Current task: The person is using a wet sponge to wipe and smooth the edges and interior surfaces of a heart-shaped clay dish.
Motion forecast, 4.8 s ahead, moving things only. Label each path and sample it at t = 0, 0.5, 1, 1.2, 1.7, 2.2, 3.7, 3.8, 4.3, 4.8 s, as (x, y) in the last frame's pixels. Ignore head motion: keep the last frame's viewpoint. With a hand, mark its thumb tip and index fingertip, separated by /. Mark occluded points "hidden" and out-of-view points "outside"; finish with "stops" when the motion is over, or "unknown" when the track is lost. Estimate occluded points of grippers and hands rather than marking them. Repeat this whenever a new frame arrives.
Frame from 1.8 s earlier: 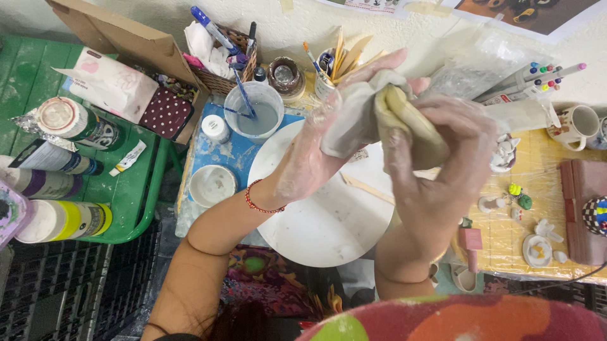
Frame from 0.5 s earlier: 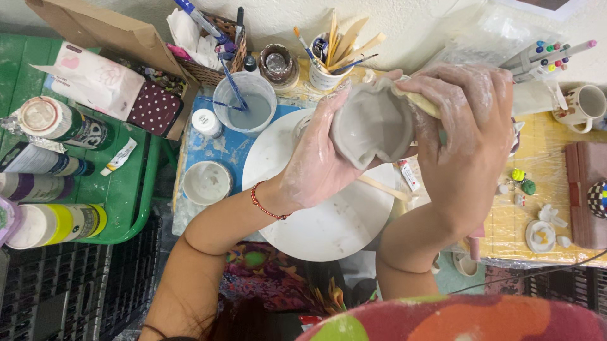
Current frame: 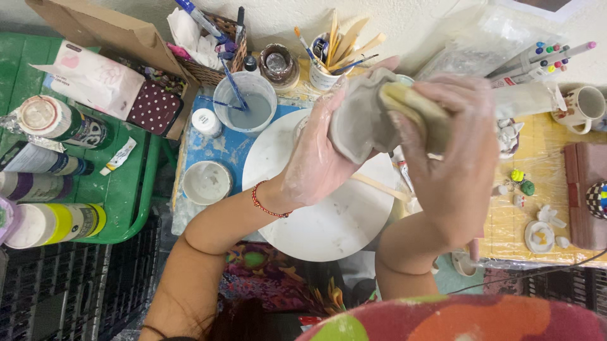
gray heart-shaped clay dish: (366, 116) (366, 115) (369, 101) (362, 104) (357, 102) (363, 101) (365, 117) (365, 117) (361, 117) (352, 99)
round yellow sponge: (415, 114) (412, 118) (371, 141) (389, 131) (382, 135) (369, 141) (419, 127) (417, 131) (423, 132) (405, 149)
left hand: (338, 84)/(390, 69) (335, 97)/(386, 68) (328, 83)/(390, 63) (328, 82)/(390, 64) (323, 82)/(386, 62) (324, 82)/(389, 63) (333, 103)/(389, 76) (335, 104)/(391, 76) (327, 89)/(388, 74) (312, 81)/(375, 53)
right hand: (398, 109)/(429, 90) (391, 111)/(416, 99) (352, 132)/(376, 117) (358, 122)/(382, 113) (355, 131)/(379, 117) (348, 139)/(368, 122) (383, 105)/(406, 106) (383, 107)/(405, 110) (389, 115)/(412, 115) (381, 134)/(400, 127)

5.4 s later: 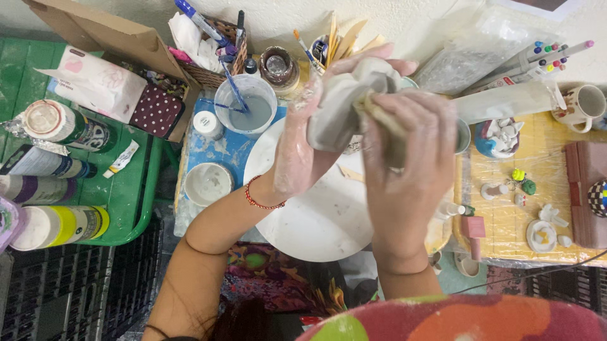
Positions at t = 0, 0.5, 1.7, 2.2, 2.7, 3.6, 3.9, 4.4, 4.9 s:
gray heart-shaped clay dish: (347, 102) (336, 93) (295, 85) (318, 81) (301, 71) (308, 80) (314, 91) (301, 75) (284, 82)
round yellow sponge: (387, 127) (420, 143) (338, 94) (354, 135) (336, 114) (323, 139) (380, 129) (330, 129) (340, 91)
left hand: (306, 76)/(369, 55) (276, 71)/(362, 43) (265, 85)/(322, 31) (277, 76)/(343, 38) (268, 70)/(342, 36) (256, 65)/(330, 33) (271, 66)/(340, 42) (253, 58)/(324, 33) (258, 62)/(328, 33)
right hand: (359, 121)/(375, 107) (439, 121)/(454, 103) (318, 116)/(323, 74) (334, 167)/(325, 128) (310, 148)/(295, 110) (317, 173)/(294, 138) (357, 159)/(352, 132) (317, 159)/(306, 131) (325, 128)/(319, 91)

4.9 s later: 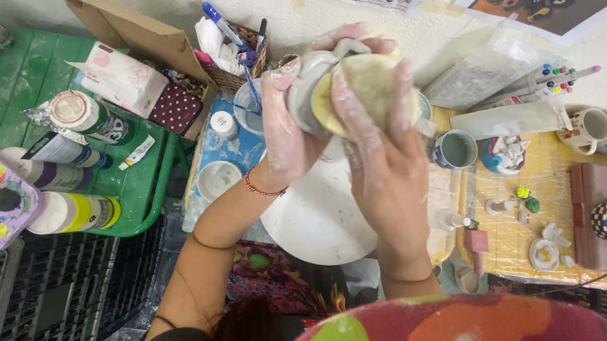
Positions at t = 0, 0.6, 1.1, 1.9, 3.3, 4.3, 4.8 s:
gray heart-shaped clay dish: (313, 85) (331, 70) (330, 81) (326, 86) (323, 115) (308, 85) (309, 96)
round yellow sponge: (366, 97) (354, 112) (369, 111) (372, 133) (371, 123) (458, 82) (373, 96)
left hand: (292, 64)/(359, 41) (302, 67)/(373, 46) (307, 71)/(373, 48) (287, 83)/(343, 39) (293, 136)/(335, 89) (258, 91)/(308, 40) (273, 111)/(318, 62)
right hand: (348, 132)/(346, 96) (342, 149)/(338, 112) (350, 144)/(351, 105) (364, 154)/(364, 122) (359, 146)/(370, 111) (486, 106)/(494, 60) (350, 126)/(351, 95)

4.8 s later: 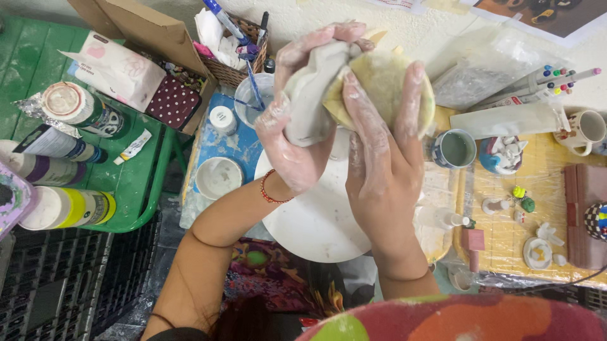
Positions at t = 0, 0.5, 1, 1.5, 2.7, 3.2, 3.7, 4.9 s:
gray heart-shaped clay dish: (315, 92) (327, 103) (326, 99) (322, 91) (301, 88) (291, 85) (295, 92) (307, 97)
round yellow sponge: (379, 93) (381, 111) (428, 97) (440, 89) (371, 138) (387, 112) (394, 99) (389, 119)
left hand: (278, 107)/(324, 57) (300, 130)/(335, 73) (280, 118)/(331, 67) (256, 103)/(318, 50) (236, 81)/(293, 58) (228, 80)/(282, 56) (237, 75)/(293, 51) (287, 90)/(296, 63)
right hand: (355, 124)/(357, 91) (365, 139)/(363, 113) (443, 129)/(430, 104) (441, 135)/(432, 101) (387, 160)/(377, 137) (353, 147)/(352, 126) (368, 133)/(369, 96) (337, 143)/(359, 134)

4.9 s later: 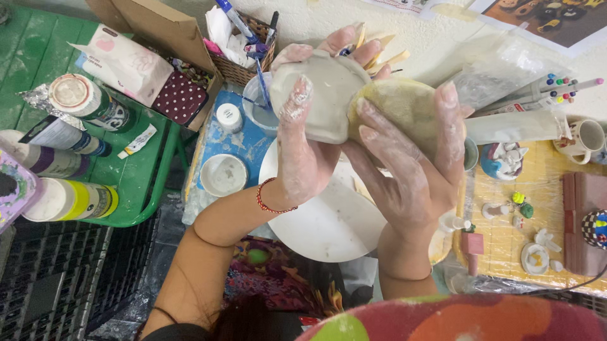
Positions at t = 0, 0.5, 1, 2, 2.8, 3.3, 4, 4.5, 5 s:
gray heart-shaped clay dish: (321, 97) (307, 100) (322, 98) (326, 109) (324, 103) (323, 104) (336, 103) (324, 95) (330, 99)
round yellow sponge: (400, 121) (420, 106) (411, 129) (416, 120) (410, 129) (412, 121) (490, 91) (459, 109) (391, 143)
left hand: (302, 89)/(311, 63) (265, 109)/(293, 83) (281, 86)/(310, 75) (306, 138)/(311, 89) (265, 106)/(309, 93) (270, 116)/(313, 99) (260, 60)/(323, 89) (250, 64)/(308, 88) (273, 58)/(323, 79)
right hand: (346, 144)/(371, 135) (372, 124)/(394, 111) (368, 146)/(393, 136) (364, 131)/(374, 133) (361, 144)/(382, 137) (368, 128)/(374, 134) (391, 131)/(466, 99) (416, 146)/(436, 105) (351, 194)/(366, 141)

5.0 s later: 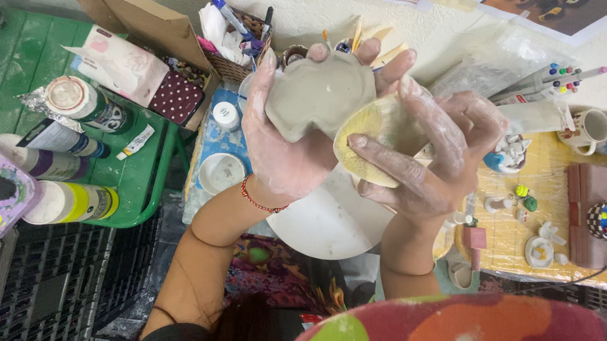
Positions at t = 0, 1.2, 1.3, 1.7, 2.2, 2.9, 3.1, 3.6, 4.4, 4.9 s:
gray heart-shaped clay dish: (319, 96) (316, 99) (317, 99) (332, 104) (339, 107) (342, 110) (342, 110) (342, 111) (340, 113) (334, 115)
round yellow sponge: (383, 138) (404, 109) (404, 112) (407, 138) (405, 146) (412, 142) (410, 144) (403, 154) (410, 155) (414, 152)
left hand: (261, 56)/(310, 75) (270, 62)/(315, 76) (273, 62)/(317, 78) (294, 62)/(333, 83) (303, 62)/(338, 89) (303, 65)/(343, 90) (305, 64)/(345, 90) (304, 64)/(340, 91) (299, 72)/(337, 95) (276, 81)/(330, 107)
right hand: (344, 191)/(358, 138) (380, 126)/(396, 105) (389, 131)/(413, 101) (370, 144)/(416, 99) (369, 148)/(407, 125) (374, 149)/(413, 128) (369, 152)/(415, 120) (372, 151)/(399, 131) (373, 145)/(395, 142) (391, 125)/(405, 131)

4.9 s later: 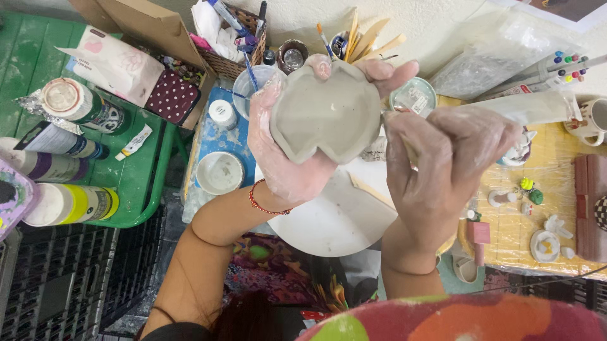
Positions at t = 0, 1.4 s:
gray heart-shaped clay dish: (325, 112) (310, 98)
round yellow sponge: (410, 148) (382, 149)
left hand: (264, 77)/(320, 103) (256, 77)/(305, 89)
right hand: (386, 120)/(400, 126) (353, 125)/(377, 123)

